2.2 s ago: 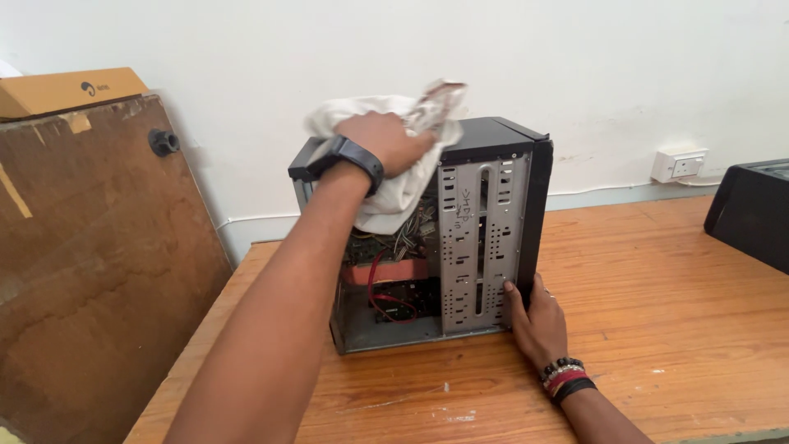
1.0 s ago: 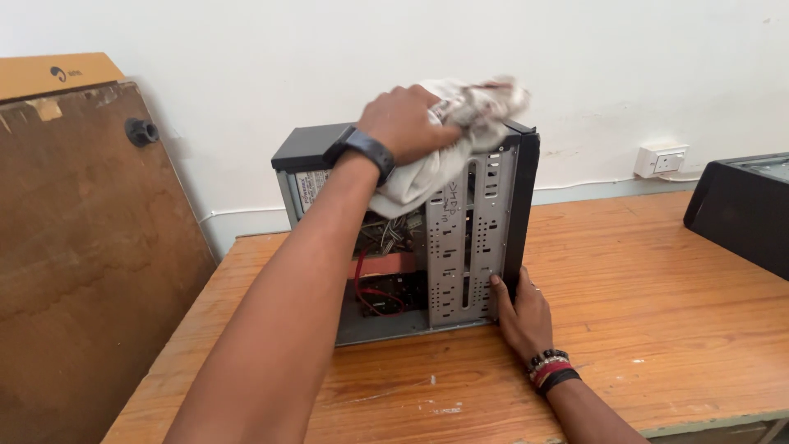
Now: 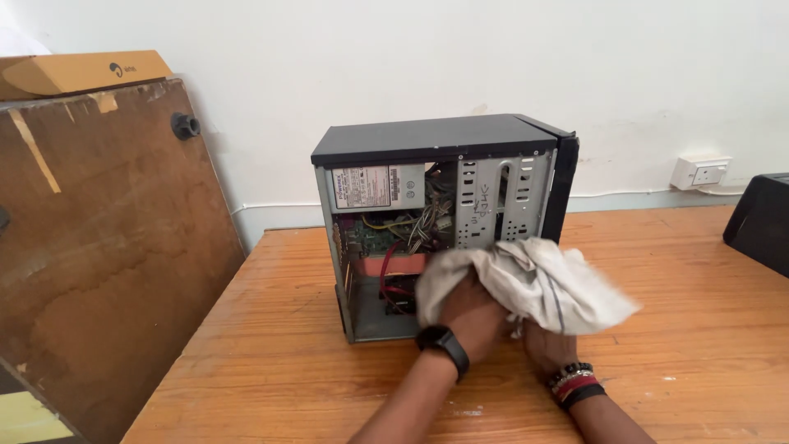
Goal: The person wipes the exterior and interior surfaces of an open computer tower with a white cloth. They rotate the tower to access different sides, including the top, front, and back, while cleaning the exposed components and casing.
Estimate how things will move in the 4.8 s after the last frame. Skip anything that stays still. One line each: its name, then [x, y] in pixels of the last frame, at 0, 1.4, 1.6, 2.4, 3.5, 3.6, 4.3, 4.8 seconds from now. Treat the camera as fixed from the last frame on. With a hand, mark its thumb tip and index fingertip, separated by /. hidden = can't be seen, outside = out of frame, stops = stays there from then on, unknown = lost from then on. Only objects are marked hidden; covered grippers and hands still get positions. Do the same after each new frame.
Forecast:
white cloth with red stitched border: [524, 286] [412, 188] [393, 206] [401, 218] [450, 179] [461, 161] [364, 219] [419, 239]
left hand: [509, 297]/[518, 280] [350, 283]/[340, 279] [349, 292]/[343, 285] [349, 285]/[333, 273] [345, 282]/[331, 272] [344, 281]/[331, 272] [348, 286]/[336, 283] [349, 287]/[334, 279]
right hand: [526, 306]/[555, 261] [372, 215]/[387, 169] [336, 235]/[352, 179] [365, 229]/[392, 201] [370, 192]/[405, 177] [350, 168]/[386, 140] [331, 244]/[319, 201] [372, 247]/[370, 221]

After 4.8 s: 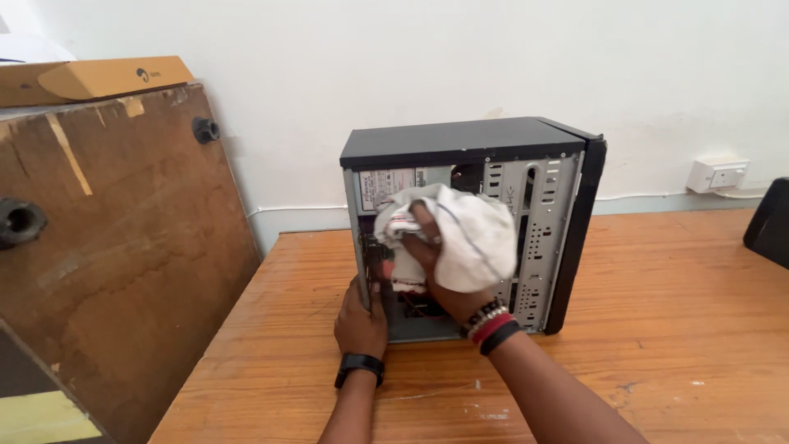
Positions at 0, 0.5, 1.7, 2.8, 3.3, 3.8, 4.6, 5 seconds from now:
white cloth with red stitched border: [450, 237] [426, 244] [550, 180] [541, 293] [535, 282] [533, 290] [518, 337] [538, 314]
right hand: [403, 245]/[402, 219] [413, 261]/[416, 216] [481, 207]/[519, 144] [495, 307]/[522, 260] [519, 276]/[571, 242] [522, 292]/[568, 256] [475, 360]/[483, 295] [493, 331]/[533, 280]

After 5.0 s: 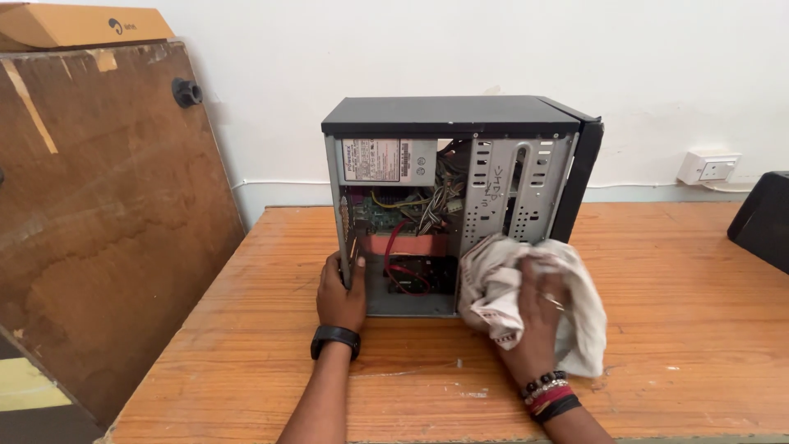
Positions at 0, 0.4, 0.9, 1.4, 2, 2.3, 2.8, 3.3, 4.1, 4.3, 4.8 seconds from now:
white cloth with red stitched border: [530, 296] [517, 304] [511, 322] [515, 305] [512, 324] [515, 325] [514, 326] [512, 323] [528, 198] [556, 120] [385, 110]
right hand: [484, 312]/[527, 262] [470, 328]/[481, 265] [462, 345]/[465, 283] [459, 327]/[483, 264] [464, 332]/[483, 276] [466, 334]/[486, 277] [464, 332]/[486, 275] [466, 329]/[491, 274] [486, 216]/[521, 166] [477, 121]/[535, 67] [317, 96]/[344, 103]

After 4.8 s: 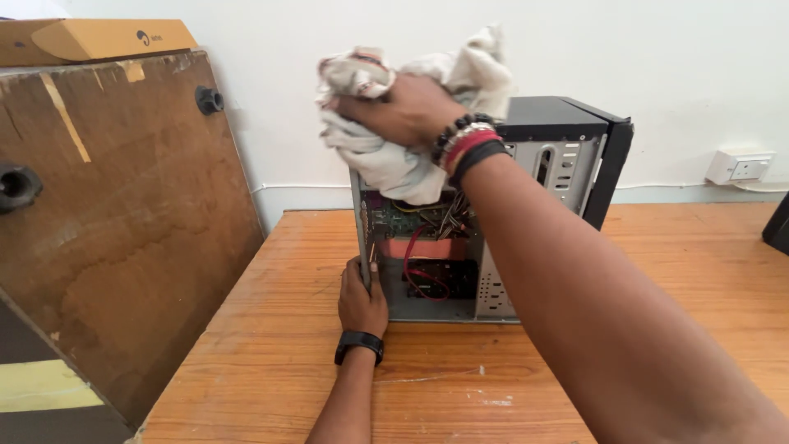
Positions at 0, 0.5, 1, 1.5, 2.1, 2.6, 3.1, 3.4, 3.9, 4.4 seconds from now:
white cloth with red stitched border: [407, 113] [467, 100] [575, 98] [571, 111] [451, 114] [430, 122] [518, 122] [569, 118] [581, 119] [581, 170]
right hand: [340, 100]/[365, 107] [415, 97]/[422, 103] [505, 94]/[526, 99] [501, 105]/[528, 107] [380, 114]/[414, 118] [390, 153]/[384, 88] [472, 154]/[485, 98] [518, 141]/[529, 109] [520, 126]/[527, 103] [521, 183]/[516, 153]

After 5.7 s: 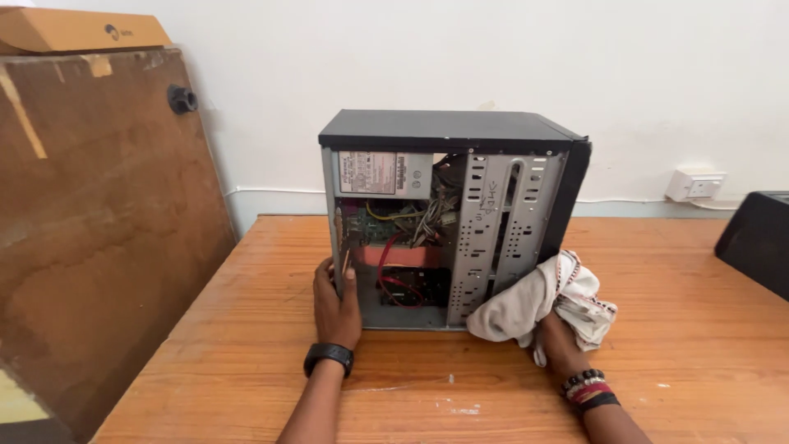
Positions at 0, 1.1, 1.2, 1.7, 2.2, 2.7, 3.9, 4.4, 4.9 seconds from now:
white cloth with red stitched border: [549, 306] [545, 306] [546, 309] [548, 307] [544, 312] [546, 316] [580, 319] [551, 257] [538, 240]
open computer tower: [449, 223] [453, 222] [455, 225] [460, 223] [453, 220] [453, 224] [454, 226] [441, 223] [440, 237]
left hand: [351, 270]/[334, 259] [404, 122]/[358, 102] [407, 123]/[361, 100] [410, 124]/[368, 124] [414, 112]/[364, 125] [354, 258]/[316, 266] [344, 275]/[334, 282] [345, 243]/[333, 255] [346, 230]/[338, 236]
right hand: [539, 297]/[521, 320] [527, 307]/[523, 329] [528, 308]/[525, 329] [530, 308]/[526, 332] [525, 324]/[528, 322] [522, 326]/[529, 315] [550, 328]/[564, 316] [528, 266]/[547, 260] [515, 233]/[532, 227]

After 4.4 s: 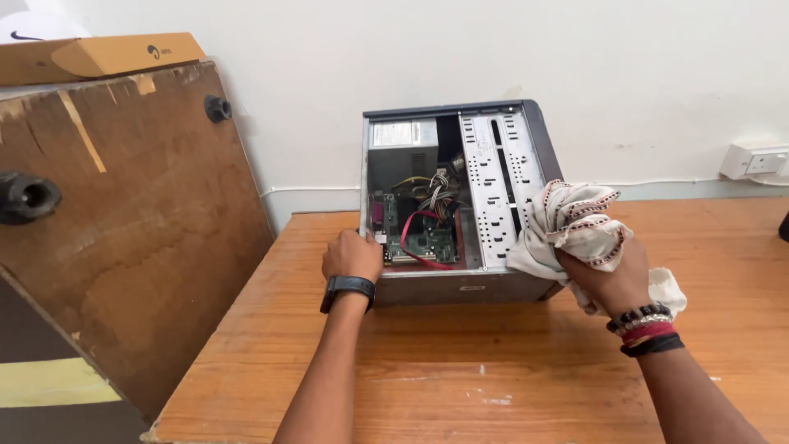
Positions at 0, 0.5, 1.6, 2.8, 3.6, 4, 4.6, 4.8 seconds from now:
white cloth with red stitched border: [579, 237] [566, 219] [574, 223] [441, 325] [548, 337] [534, 334] stops
open computer tower: [461, 206] [462, 220] [467, 240] stops
left hand: [369, 230]/[359, 242] [371, 218]/[364, 224] [378, 223]/[367, 229] [358, 277]/[359, 236] [373, 273]/[361, 241] stops
right hand: [554, 246]/[575, 240] [540, 214]/[560, 207] [549, 218]/[565, 207] [402, 351]/[388, 327] [490, 352]/[523, 302] [487, 370]/[494, 335] [484, 376]/[486, 350] [479, 364]/[485, 341]

